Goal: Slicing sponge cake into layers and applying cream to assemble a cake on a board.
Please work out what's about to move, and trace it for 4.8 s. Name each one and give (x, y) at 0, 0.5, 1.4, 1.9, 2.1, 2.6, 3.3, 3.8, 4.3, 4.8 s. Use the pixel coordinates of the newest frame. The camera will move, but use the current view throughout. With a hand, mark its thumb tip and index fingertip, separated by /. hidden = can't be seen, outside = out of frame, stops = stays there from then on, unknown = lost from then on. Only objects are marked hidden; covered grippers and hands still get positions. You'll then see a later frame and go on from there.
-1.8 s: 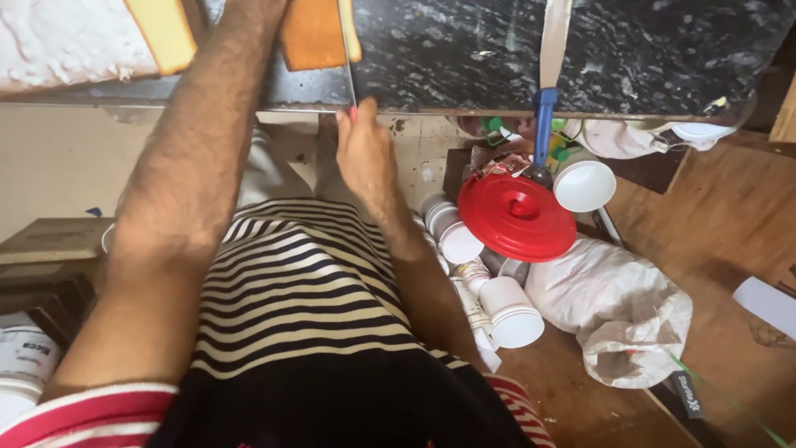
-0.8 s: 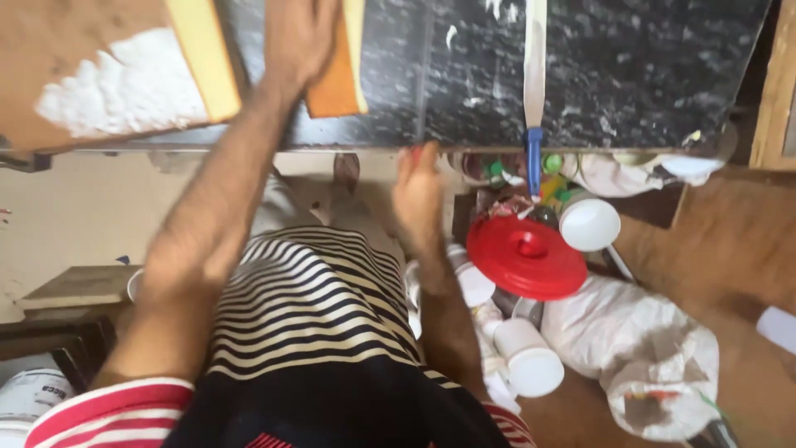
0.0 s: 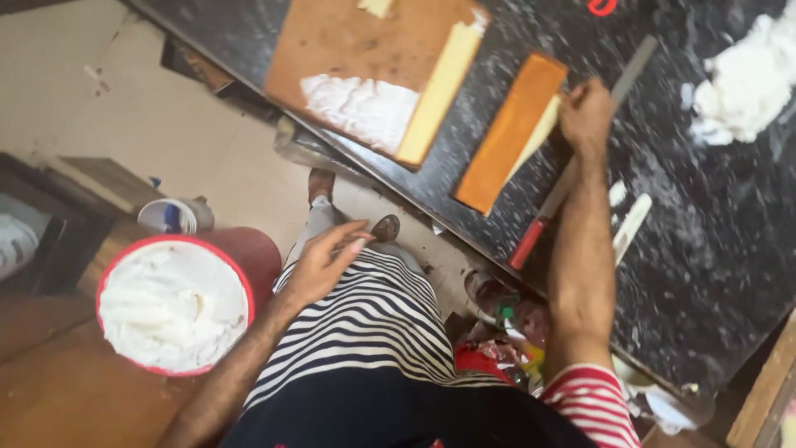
long thin sponge slice: (540, 129) (530, 108) outside (219, 183) (277, 109) (379, 76) (391, 58) (382, 43) (330, 63) (294, 41)
left hand: (357, 241)/(363, 220) (412, 242)/(426, 223) (334, 106)/(371, 119) (397, 170)/(415, 187) (416, 116)/(428, 114) (436, 88)/(434, 77) (432, 90)/(434, 75) (429, 66)/(439, 62) (360, 138)/(362, 132) (353, 172)/(346, 118)
right hand: (566, 99)/(579, 93) (632, 144)/(641, 136) (463, 123)/(466, 107) (384, 272)/(367, 257) (393, 217)/(378, 200) (389, 163)/(383, 145) (334, 158)/(394, 110) (359, 140)/(403, 103) (394, 78)/(414, 41) (375, 81)/(391, 34)

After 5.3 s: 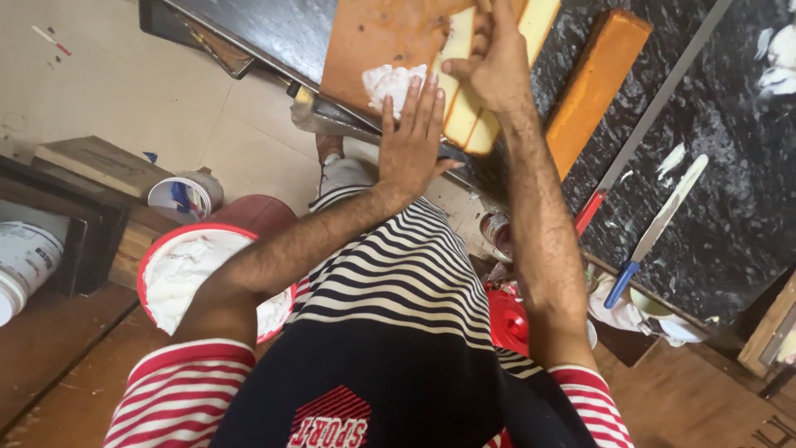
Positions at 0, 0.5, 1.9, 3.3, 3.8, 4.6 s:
long thin sponge slice: (455, 47) (453, 44) (421, 85) (394, 101) stops
left hand: (457, 167)/(439, 90) (457, 165)/(439, 90) (405, 119)/(393, 94) (432, 150)/(415, 73) (454, 174)/(465, 97) (468, 122)/(465, 59)
right hand: (443, 64)/outside (446, 65)/(465, 10) (424, 70)/(430, 30) (499, 51)/(506, 44) (511, 64)/(511, 54) (479, 110)/(486, 85)

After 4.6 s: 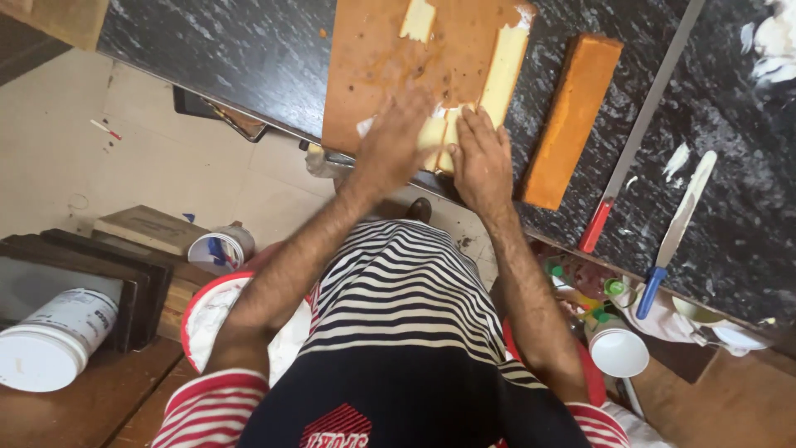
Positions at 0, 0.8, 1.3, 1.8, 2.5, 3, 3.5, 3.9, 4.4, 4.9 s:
blue-handled palette knife: (677, 233) (677, 233) (677, 233) (701, 249) (605, 237) (537, 251) (497, 214) (559, 357) (552, 387) (591, 382)
small sponge piece: (418, 20) (437, 24) (423, 58) (348, 85) (219, 99) (489, 129) (511, 165) (568, 234) (614, 246) (620, 240)
left hand: (444, 156)/(433, 101) (438, 28)/outside (433, 65)/(428, 38) (354, 78)/(354, 64) (216, 94)/(216, 73) (500, 121)/(504, 104) (537, 167)/(540, 151) (583, 239)/(593, 226) (583, 293)/(631, 260) (593, 297)/(634, 238)
right hand: (453, 144)/(457, 120) (562, 214)/(566, 200) (622, 222)/(631, 211) (694, 292)/(709, 281) (607, 286)/(595, 285) (532, 286)/(559, 273) (498, 262)/(533, 258) (564, 374)/(585, 371) (571, 410)/(588, 409) (605, 404)/(618, 396)

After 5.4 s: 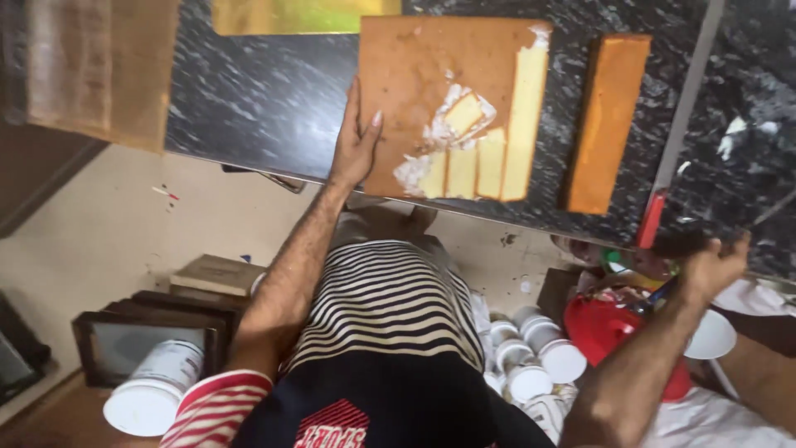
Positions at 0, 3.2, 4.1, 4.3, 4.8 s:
red-handled serrated knife: (682, 118) (384, 189) (405, 285) (520, 310) (589, 322)
blue-handled palette knife: (659, 296) hidden (759, 205) stops
large square sponge cake: (450, 107) (498, 83) stops
brown cake crust trimming: hidden hidden (275, 120) (226, 169) hidden
left hand: (378, 114)/(352, 77) (238, 112)/(278, 108) (223, 73)/(256, 71) (155, 150)/(216, 124) (188, 160)/(222, 133)
right hand: (713, 247)/(735, 229) (388, 243)/(378, 254) (404, 282)/(386, 301) (520, 298)/(491, 300) (582, 337)/(534, 315)

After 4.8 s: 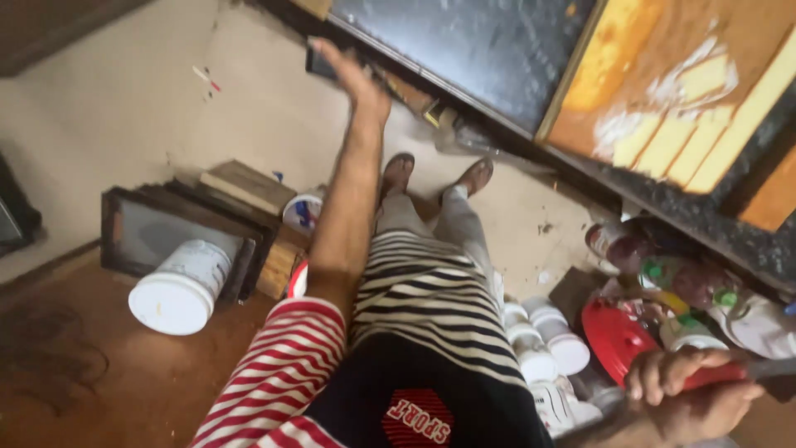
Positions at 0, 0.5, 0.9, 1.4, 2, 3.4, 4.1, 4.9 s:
red-handled serrated knife: (740, 371) (767, 383) (755, 387) (759, 371) (738, 382) outside outside outside
left hand: (308, 51)/(345, 28) outside outside outside outside unknown
right hand: (765, 396)/(715, 356) (757, 414)/(707, 385) (749, 418)/(703, 389) (769, 398)/(720, 374) (754, 407)/(708, 380) outside outside outside

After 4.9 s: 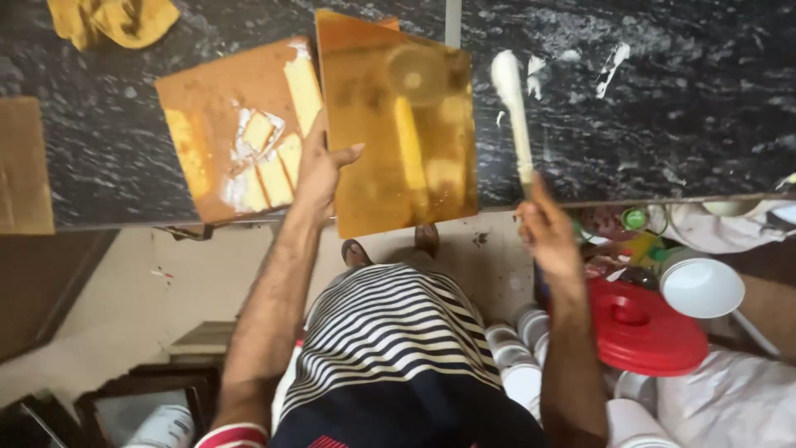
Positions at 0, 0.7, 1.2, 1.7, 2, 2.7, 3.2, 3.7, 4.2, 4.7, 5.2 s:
blue-handled palette knife: (520, 137) (440, 154) (427, 197) (371, 234) (516, 187) (485, 233) stops
large square sponge cake: (243, 131) (243, 131) (243, 131) (243, 131) (243, 131) (295, 150) (242, 193) (339, 169) (318, 176) (173, 213) (247, 172)
gold square cake board: (398, 124) (383, 145) (383, 133) (375, 137) (288, 138) (10, 302) outside (81, 257) (105, 249) (75, 264) (164, 229)
left hand: (362, 153)/(352, 102) (353, 158)/(339, 113) (334, 123)/(324, 91) (318, 123)/(311, 96) (191, 154)/(181, 133) outside outside (9, 280)/(4, 247) (58, 250)/(54, 217) (69, 258)/(78, 229) (171, 245)/(149, 235)
right hand: (529, 202)/(528, 178) (429, 205)/(430, 176) (435, 254)/(436, 226) (396, 291)/(392, 257) (499, 246)/(503, 225) (374, 143)/(367, 157) (320, 159)/(284, 158) (311, 194)/(310, 186) (291, 200)/(310, 182) (158, 208)/(186, 176) (333, 169)/(343, 156)

